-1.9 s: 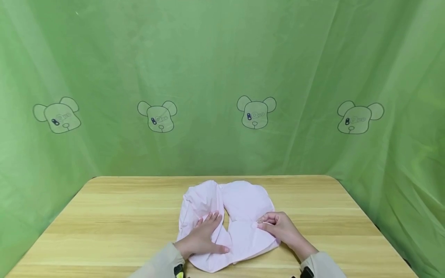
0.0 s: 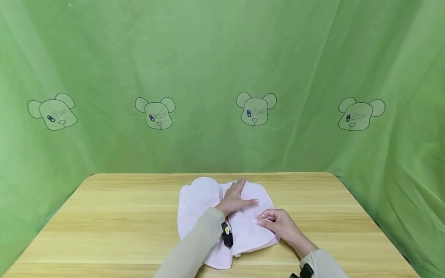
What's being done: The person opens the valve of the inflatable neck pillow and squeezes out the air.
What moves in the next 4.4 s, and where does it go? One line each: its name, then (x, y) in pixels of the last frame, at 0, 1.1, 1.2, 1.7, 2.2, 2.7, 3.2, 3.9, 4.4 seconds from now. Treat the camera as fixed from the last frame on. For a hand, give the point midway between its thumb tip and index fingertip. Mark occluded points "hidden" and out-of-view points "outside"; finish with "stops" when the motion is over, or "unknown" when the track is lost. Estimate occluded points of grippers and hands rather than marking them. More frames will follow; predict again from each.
left hand: (261, 188) (266, 192) (266, 192) (265, 195) (264, 197) (265, 200) (265, 203) stops

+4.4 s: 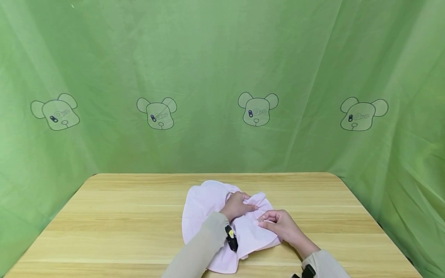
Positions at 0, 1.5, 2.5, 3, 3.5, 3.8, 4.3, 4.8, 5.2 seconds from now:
left hand: (266, 207) (264, 195) unknown

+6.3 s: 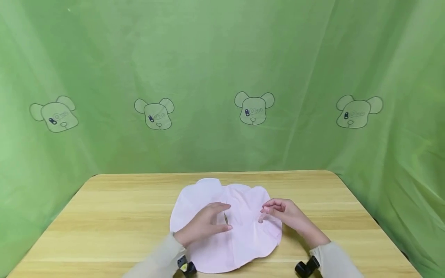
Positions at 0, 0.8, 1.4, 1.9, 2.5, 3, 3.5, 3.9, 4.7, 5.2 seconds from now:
left hand: (242, 214) (196, 188) (193, 188) (193, 189) (192, 193) (190, 195) (186, 192) (184, 192) (184, 189) (179, 190)
right hand: (275, 208) (281, 187) (277, 187) (274, 188) (276, 188) (278, 190) (285, 195) (287, 197) (285, 193) (292, 195)

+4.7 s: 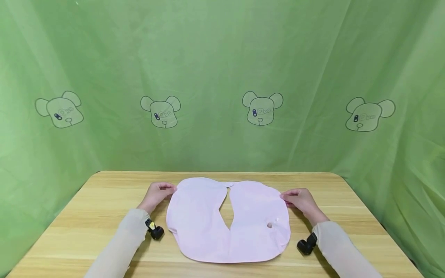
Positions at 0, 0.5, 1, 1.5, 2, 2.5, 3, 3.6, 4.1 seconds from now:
left hand: (188, 188) (183, 189) (182, 195) (180, 207) (181, 216) (181, 223) stops
right hand: (291, 195) (298, 197) (304, 206) (303, 221) (302, 231) (302, 239) (301, 241) (299, 240) (297, 238)

